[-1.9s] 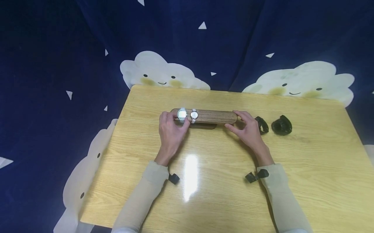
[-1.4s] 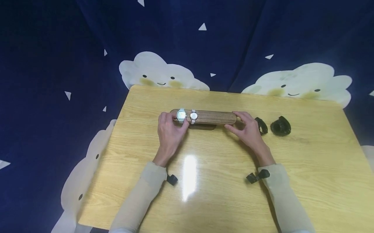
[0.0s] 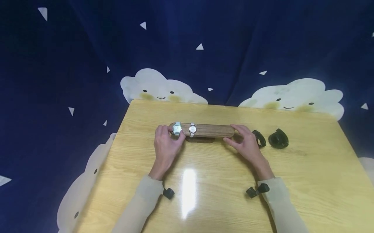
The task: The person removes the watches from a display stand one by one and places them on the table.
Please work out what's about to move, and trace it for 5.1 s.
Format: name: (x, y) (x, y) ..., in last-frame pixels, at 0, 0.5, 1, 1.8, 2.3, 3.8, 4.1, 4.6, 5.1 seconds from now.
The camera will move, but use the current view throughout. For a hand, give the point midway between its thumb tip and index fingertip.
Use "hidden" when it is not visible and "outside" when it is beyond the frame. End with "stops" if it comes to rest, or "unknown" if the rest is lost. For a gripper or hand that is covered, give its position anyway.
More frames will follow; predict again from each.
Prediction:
mint green watch: (176, 129) (175, 129) (172, 129) (169, 129) (166, 129) (158, 130) (157, 131) (156, 131) (154, 131)
left hand: (179, 132) (178, 133) (174, 132) (171, 132) (169, 132) (160, 133) (158, 133) (157, 133) (157, 137)

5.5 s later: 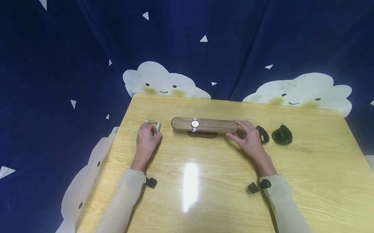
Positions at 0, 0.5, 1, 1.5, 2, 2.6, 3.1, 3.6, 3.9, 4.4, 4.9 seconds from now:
left hand: (158, 133) (158, 132) (164, 130) (175, 130) (185, 130) (191, 129) (194, 128) (195, 126) stops

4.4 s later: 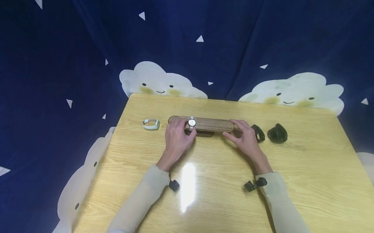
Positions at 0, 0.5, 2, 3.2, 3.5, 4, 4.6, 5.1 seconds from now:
white round-faced watch: (192, 123) (191, 123) (185, 121) (177, 119) (175, 120) (172, 119) (166, 121) (157, 125)
left hand: (193, 124) (193, 123) (187, 122) (178, 120) (176, 120) (173, 120) (167, 123) (159, 126)

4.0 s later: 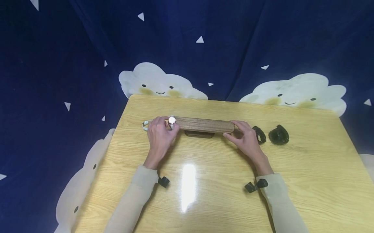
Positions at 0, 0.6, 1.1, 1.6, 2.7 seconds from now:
white round-faced watch: (172, 120) (165, 123) (157, 127) (148, 134) (149, 139)
left hand: (173, 122) (167, 124) (159, 128) (150, 135) (150, 141)

